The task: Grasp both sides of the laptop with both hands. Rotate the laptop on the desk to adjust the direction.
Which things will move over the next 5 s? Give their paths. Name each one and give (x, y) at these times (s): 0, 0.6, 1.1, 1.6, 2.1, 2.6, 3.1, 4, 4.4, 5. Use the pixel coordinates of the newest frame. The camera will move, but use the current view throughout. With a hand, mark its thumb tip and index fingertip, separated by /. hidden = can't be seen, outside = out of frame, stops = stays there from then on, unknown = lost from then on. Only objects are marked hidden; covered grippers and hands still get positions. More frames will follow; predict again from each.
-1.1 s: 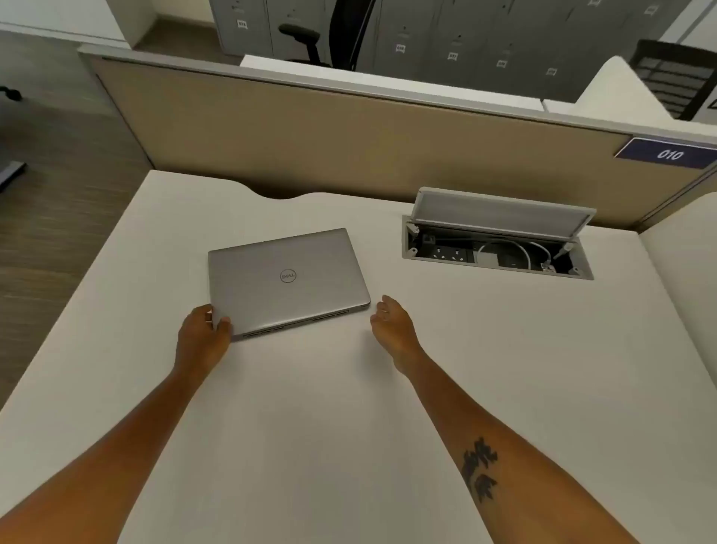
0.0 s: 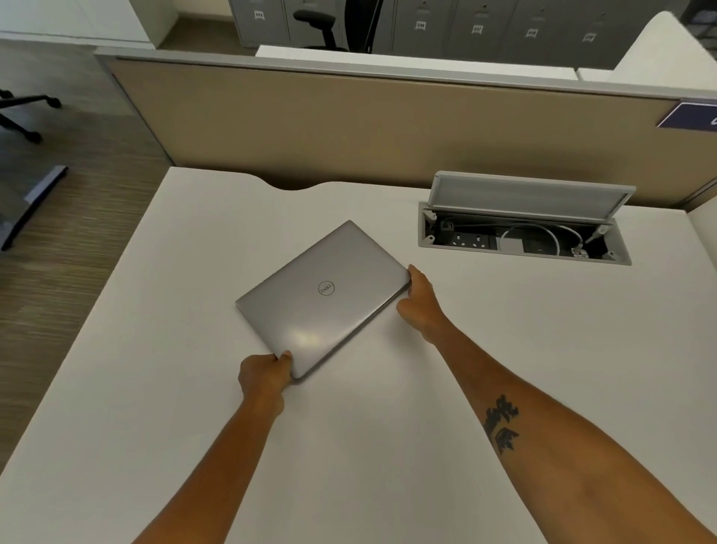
silver Dell laptop: (325, 292) (330, 296) (330, 296) (332, 305) (341, 318) (348, 324) (348, 323) (349, 323) (347, 324) (354, 332)
left hand: (288, 356)/(285, 371) (281, 318)/(253, 328) (284, 296)/(270, 294) (281, 309)/(274, 320) (291, 343)/(291, 361) (299, 361)/(294, 398) (306, 313)/(290, 301) (290, 279)/(289, 264) (270, 299)/(268, 311) (266, 336)/(277, 337)
right hand: (404, 308)/(408, 275) (386, 323)/(406, 282) (356, 352)/(384, 313) (362, 348)/(384, 309) (383, 335)/(397, 302) (385, 324)/(387, 303) (392, 360)/(408, 322) (398, 398)/(412, 351) (416, 376)/(429, 343) (443, 352)/(456, 326)

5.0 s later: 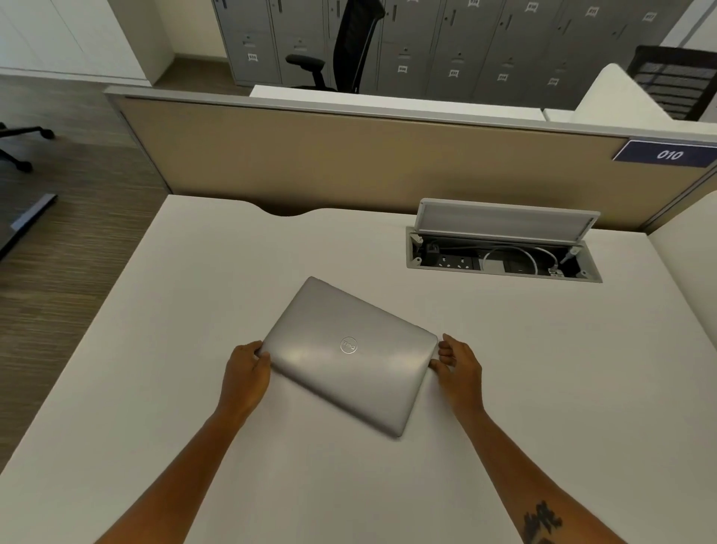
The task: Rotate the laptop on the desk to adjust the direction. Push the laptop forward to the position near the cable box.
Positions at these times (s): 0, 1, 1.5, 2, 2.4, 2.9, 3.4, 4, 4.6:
silver Dell laptop: (348, 349) (350, 349) (364, 346) (396, 334) (410, 324) (411, 317) stops
left hand: (262, 354)/(273, 356) (293, 310)/(290, 313) (300, 308)/(302, 322) (328, 301)/(335, 323) (340, 288)/(349, 316) (341, 285)/(348, 311) (339, 283)/(351, 308) (334, 285)/(355, 309) (337, 307)/(338, 313)
right hand: (434, 366)/(444, 341) (425, 376)/(414, 376) (449, 353)/(433, 362) (480, 327)/(463, 343) (491, 316)/(476, 331) (490, 307)/(476, 322) (490, 306)/(476, 322) (490, 306)/(476, 322) (469, 323)/(482, 316)

